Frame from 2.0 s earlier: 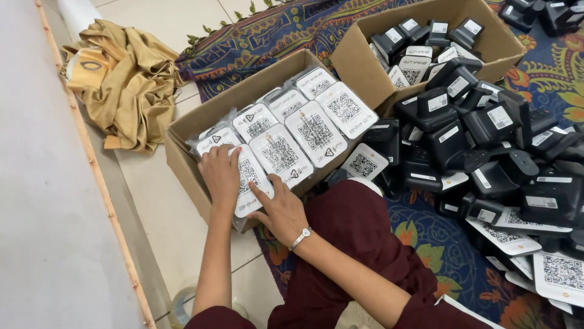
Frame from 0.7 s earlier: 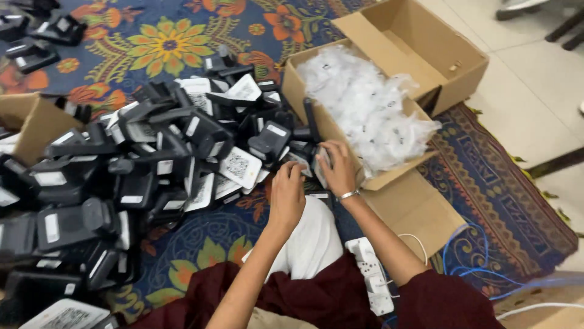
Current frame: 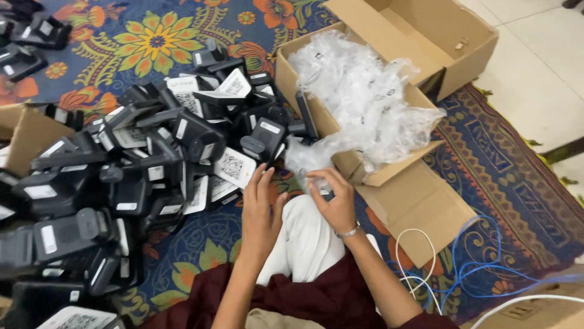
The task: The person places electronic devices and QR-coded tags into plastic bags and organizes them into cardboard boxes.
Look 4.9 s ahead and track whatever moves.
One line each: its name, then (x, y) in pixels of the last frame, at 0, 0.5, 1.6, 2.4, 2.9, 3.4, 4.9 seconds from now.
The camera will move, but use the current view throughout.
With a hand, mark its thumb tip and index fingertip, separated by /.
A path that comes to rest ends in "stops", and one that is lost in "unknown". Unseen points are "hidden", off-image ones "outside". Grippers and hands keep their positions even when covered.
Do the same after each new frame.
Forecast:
black device with white QR face: (196, 195) (196, 195) (196, 195) (196, 195) (198, 199) (217, 224) (229, 271)
clear plastic bag: (308, 160) (181, 303) (173, 271) (174, 276) (168, 283) (162, 287) (172, 287)
left hand: (285, 194)/(273, 172) (165, 266)/(161, 263) (106, 283)/(114, 282) (208, 274)/(182, 261) (154, 294)/(155, 287) (139, 302)/(138, 285) (173, 285)/(168, 261)
right hand: (316, 180)/(315, 173) (195, 259)/(186, 230) (225, 261)/(215, 230) (222, 251)/(211, 228) (209, 192)/(222, 185) (232, 222)/(238, 217) (246, 259)/(243, 244)

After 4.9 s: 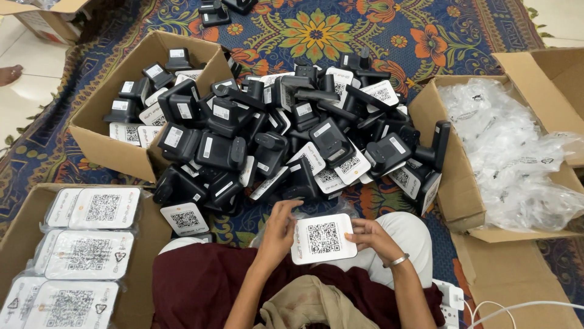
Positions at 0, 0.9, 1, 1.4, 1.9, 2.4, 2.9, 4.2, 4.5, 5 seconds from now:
black device with white QR face: (323, 239) (287, 225) (282, 227) (283, 227) (294, 237) (292, 236) (292, 236) (298, 244) (298, 239) (204, 223)
clear plastic bag: (294, 222) (277, 228) (275, 229) (278, 226) (290, 231) (293, 220) (296, 216) (297, 238) (298, 237) (199, 232)
left hand: (293, 221)/(301, 201) (315, 232)/(326, 210) (311, 231)/(323, 209) (312, 229)/(321, 209) (277, 216)/(278, 200) (268, 196)/(269, 192) (277, 210)/(267, 194) (300, 235)/(300, 221) (304, 227)/(293, 220) (180, 209)/(199, 216)
right hand: (346, 236)/(341, 224) (318, 233)/(317, 219) (314, 231)/(315, 222) (310, 222)/(311, 220) (308, 217)/(296, 216) (328, 207)/(328, 207) (316, 210)/(323, 189) (300, 223)/(301, 225) (311, 215)/(307, 220) (236, 232)/(238, 191)

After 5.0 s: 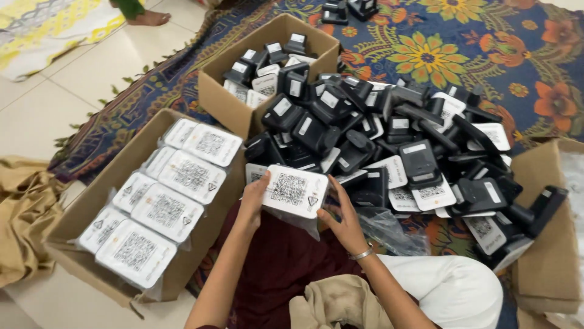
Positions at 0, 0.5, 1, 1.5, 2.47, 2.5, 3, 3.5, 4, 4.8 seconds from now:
black device with white QR face: (294, 192) (195, 137) (171, 103) (173, 106) (172, 117) stops
clear plastic bag: (295, 196) (194, 135) (170, 104) (173, 106) (172, 118) stops
clear plastic bag: (392, 234) (392, 234) (392, 234) (392, 234) (384, 236) (383, 235) (369, 233) (378, 231) (373, 217) (371, 234)
left hand: (269, 173)/(279, 187) (205, 163)/(200, 154) (188, 115)/(185, 115) (192, 122)/(170, 119) (368, 222)/(365, 221) (369, 219)/(365, 218) (355, 210)/(352, 221) (351, 204)/(352, 188) (343, 201)/(345, 183) (365, 226)/(362, 199)
right hand: (316, 211)/(329, 177) (210, 163)/(218, 121) (218, 169)/(207, 136) (221, 172)/(210, 140) (422, 248)/(426, 241) (422, 247)/(426, 241) (397, 235)/(389, 233) (433, 241)/(421, 232) (436, 242)/(438, 237) (383, 232)/(378, 217)

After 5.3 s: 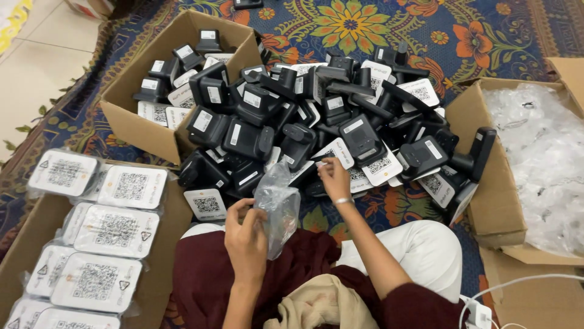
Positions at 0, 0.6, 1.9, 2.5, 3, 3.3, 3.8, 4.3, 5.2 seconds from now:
black device with white QR face: (303, 173) (289, 201) (337, 233) (315, 223) (316, 218) (313, 229) (319, 230) stops
clear plastic bag: (276, 208) (263, 228) (307, 215) (302, 217) (313, 216) (312, 226) (319, 227) (320, 221) (320, 206)
left hand: (258, 220)/(261, 216) (246, 219)/(241, 214) (306, 205)/(299, 207) (350, 223)/(343, 223) (352, 224)/(348, 221) (341, 222)/(338, 222) (310, 218)/(307, 212) (306, 217)/(319, 209) (301, 199)/(297, 186)
right hand: (320, 165)/(323, 162) (298, 206)/(307, 189) (367, 220)/(353, 215) (345, 234)/(344, 227) (352, 224)/(337, 223) (337, 221)/(342, 216) (314, 213)/(310, 208) (352, 217)/(330, 216) (336, 211)/(340, 192)

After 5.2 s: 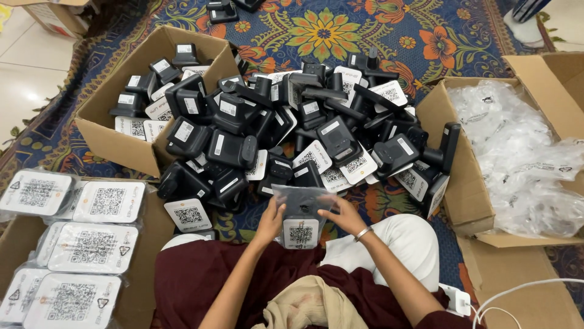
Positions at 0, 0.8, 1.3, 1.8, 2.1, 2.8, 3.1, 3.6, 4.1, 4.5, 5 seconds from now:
black device with white QR face: (300, 230) (299, 238) (310, 242) (301, 223) (289, 219) (192, 205) (122, 210) (9, 217) (23, 219) (32, 236) (32, 236)
clear plastic bag: (302, 210) (298, 232) (309, 240) (301, 224) (290, 219) (195, 204) (128, 208) (10, 218) (25, 220) (34, 237) (34, 237)
left hand: (284, 205)/(279, 192) (290, 220)/(291, 220) (316, 241)/(313, 223) (291, 205)/(282, 208) (268, 217)/(270, 217) (205, 234)/(195, 220) (150, 234)/(133, 226) (40, 232)/(26, 236) (57, 222)/(10, 242) (88, 194)/(54, 191) (320, 167)/(317, 156)
right hand: (318, 214)/(321, 196) (300, 223)/(299, 222) (312, 222)/(309, 220) (324, 214)/(330, 211) (293, 227)/(313, 210) (221, 209)/(220, 185) (157, 223)/(155, 192) (62, 248)/(37, 219) (91, 258)/(57, 231) (168, 230)/(150, 211) (321, 188)/(317, 171)

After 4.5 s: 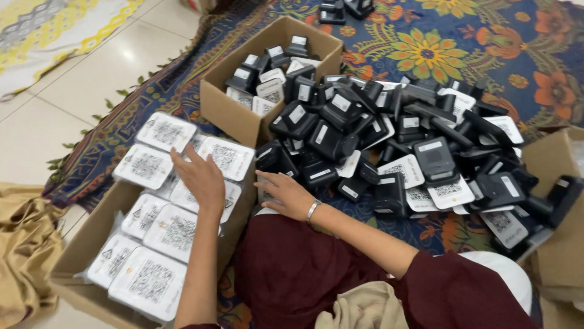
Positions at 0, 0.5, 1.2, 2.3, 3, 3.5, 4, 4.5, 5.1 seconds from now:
clear plastic bag: hidden hidden hidden (396, 220) (390, 212) (396, 214) (394, 213) (384, 211) (409, 212)
left hand: (210, 155)/(189, 145) (418, 192)/(417, 180) (519, 210)/(516, 196) (366, 201)/(364, 202) (359, 180)/(355, 182) (358, 176)/(355, 180) (350, 178)/(352, 187) (346, 175)/(340, 177) (367, 192)/(364, 200)
right hand: (264, 207)/(254, 186) (408, 212)/(408, 195) (570, 203)/(578, 184) (432, 222)/(429, 220) (445, 222)/(426, 209) (442, 229)/(430, 211) (452, 226)/(447, 204) (436, 224)/(436, 205) (459, 232)/(454, 211)

